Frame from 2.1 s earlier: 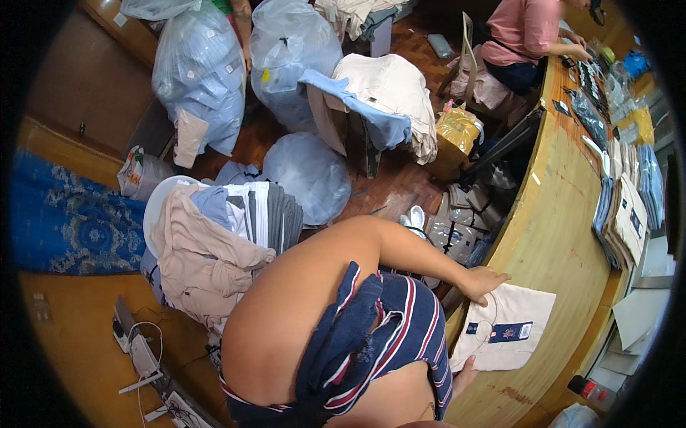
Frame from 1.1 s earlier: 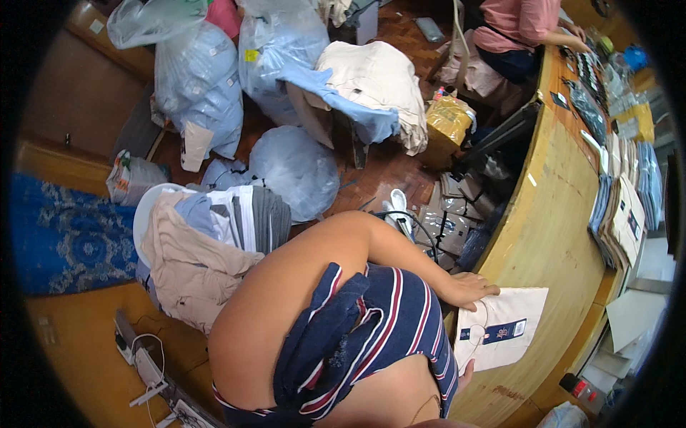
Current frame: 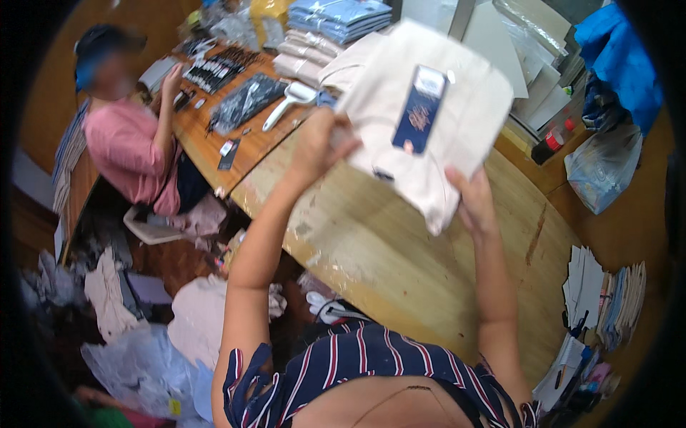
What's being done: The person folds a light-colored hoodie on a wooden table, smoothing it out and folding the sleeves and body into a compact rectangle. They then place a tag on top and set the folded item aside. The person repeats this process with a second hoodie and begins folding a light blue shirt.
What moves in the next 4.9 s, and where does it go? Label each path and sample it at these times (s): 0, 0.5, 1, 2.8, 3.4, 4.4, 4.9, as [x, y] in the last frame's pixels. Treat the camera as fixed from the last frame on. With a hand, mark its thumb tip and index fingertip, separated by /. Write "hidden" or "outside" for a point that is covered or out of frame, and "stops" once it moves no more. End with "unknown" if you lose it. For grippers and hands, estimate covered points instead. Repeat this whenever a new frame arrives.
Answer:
folded cream shirt with navy tag: [421, 120] [379, 67] [400, 59] stops
left hand: [357, 142]/[345, 124] [342, 81]/[338, 69] [395, 20]/[400, 7] outside outside outside unknown
right hand: [448, 168]/[454, 145] [390, 90]/[402, 80] [442, 182]/[464, 165] outside outside outside unknown

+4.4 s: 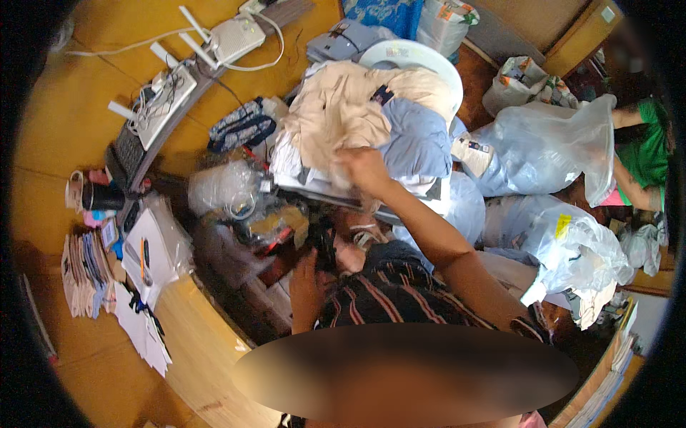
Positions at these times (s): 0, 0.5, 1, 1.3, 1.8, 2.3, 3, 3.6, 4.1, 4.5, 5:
cream long-sleeved shirt: [338, 120] [421, 167] [400, 154] [292, 135] [250, 298] [309, 238] [192, 328] outside outside [267, 404] [276, 405]
left hand: [322, 274]/[314, 253] [371, 105]/[356, 68] [183, 16]/[188, 12] unknown
right hand: [350, 159]/[341, 153] [414, 25]/[394, 12] [565, 0]/outside [505, 13]/[510, 6] [400, 77]/[405, 61] [316, 298]/[310, 286] [259, 263]/[241, 254] outside [159, 404]/[151, 399] [218, 392]/[213, 393] [251, 390]/[244, 394]

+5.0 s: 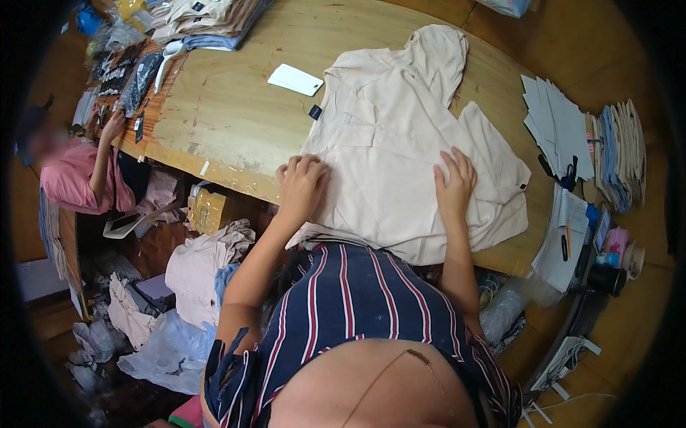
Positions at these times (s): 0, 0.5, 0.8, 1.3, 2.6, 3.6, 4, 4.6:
cream long-sleeved shirt: [397, 160] [418, 163] [426, 168] [415, 165] [405, 164] [408, 161] [409, 166] [405, 166]
black thread snips: [564, 248] [564, 248] [564, 248] [565, 244] [428, 142] [440, 142] [429, 157] [427, 149]
orange pen: [568, 235] [569, 244] [570, 249] [566, 235] stops
left hand: [329, 176]/[331, 162] [373, 130]/[372, 127] [363, 130]/[362, 120] [369, 140]/[368, 130] [394, 128]/[396, 122] [402, 125]/[402, 121] [416, 134]/[416, 133] [408, 119]/[405, 122]
right hand: [436, 168]/[442, 153] [565, 226]/[567, 221] [570, 256]/[573, 252] [561, 249]/[567, 248] [420, 146]/[436, 144] [427, 146]/[442, 148] [423, 162]/[437, 163] [431, 153]/[442, 153]

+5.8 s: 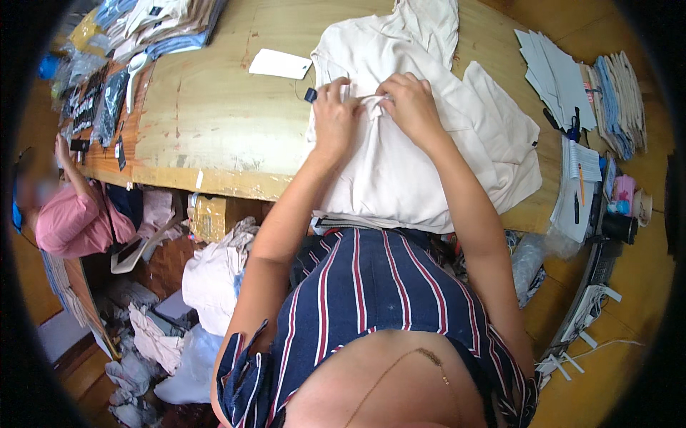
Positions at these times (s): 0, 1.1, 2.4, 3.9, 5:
cream long-sleeved shirt: [402, 144] [410, 148] [413, 146] [471, 62] outside
left hand: [362, 107]/[361, 100] [356, 110]/[351, 99] [277, 92]/[271, 92] [163, 94]/[174, 65] outside
right hand: [385, 105]/[384, 96] [417, 121]/[422, 108] [539, 149]/[542, 144] [594, 215]/[599, 202] [623, 146]/[635, 135]

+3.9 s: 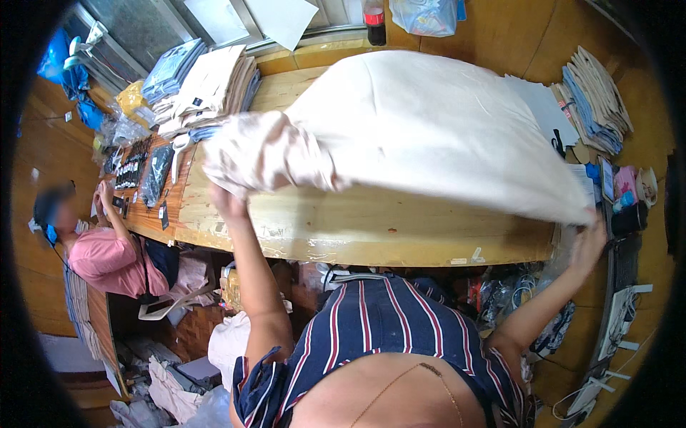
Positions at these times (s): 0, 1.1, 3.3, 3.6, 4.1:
cream long-sleeved shirt: [413, 128] [339, 23] [358, 167] [361, 174] [361, 166]
left hand: [208, 172]/[216, 152] [187, 91]/[193, 83] [343, 343]/[339, 341] [325, 341]/[322, 340] outside
right hand: [585, 218]/[587, 203] [585, 136]/[594, 118] [304, 223]/[288, 212] [304, 226]/[289, 214] [303, 229]/[288, 217]

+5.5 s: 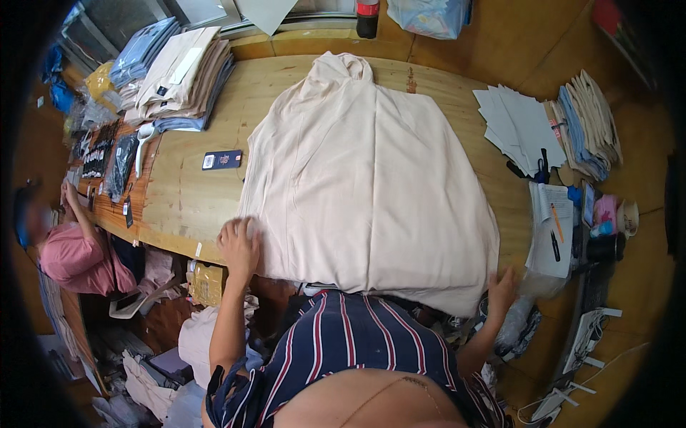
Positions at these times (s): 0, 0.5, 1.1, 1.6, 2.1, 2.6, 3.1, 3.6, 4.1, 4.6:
cream long-sleeved shirt: [364, 187] [348, 190] [335, 183] [331, 182] [328, 177] [324, 180] [311, 171] [318, 173] [353, 180] [384, 187]
left hand: [261, 235]/[251, 214] [267, 152]/[262, 137] unknown
right hand: [489, 274]/[500, 269] [433, 124]/[446, 109] [358, 122]/[361, 116] [354, 89]/[362, 75] [360, 25]/[362, 11] [348, 113]/[348, 98] unknown

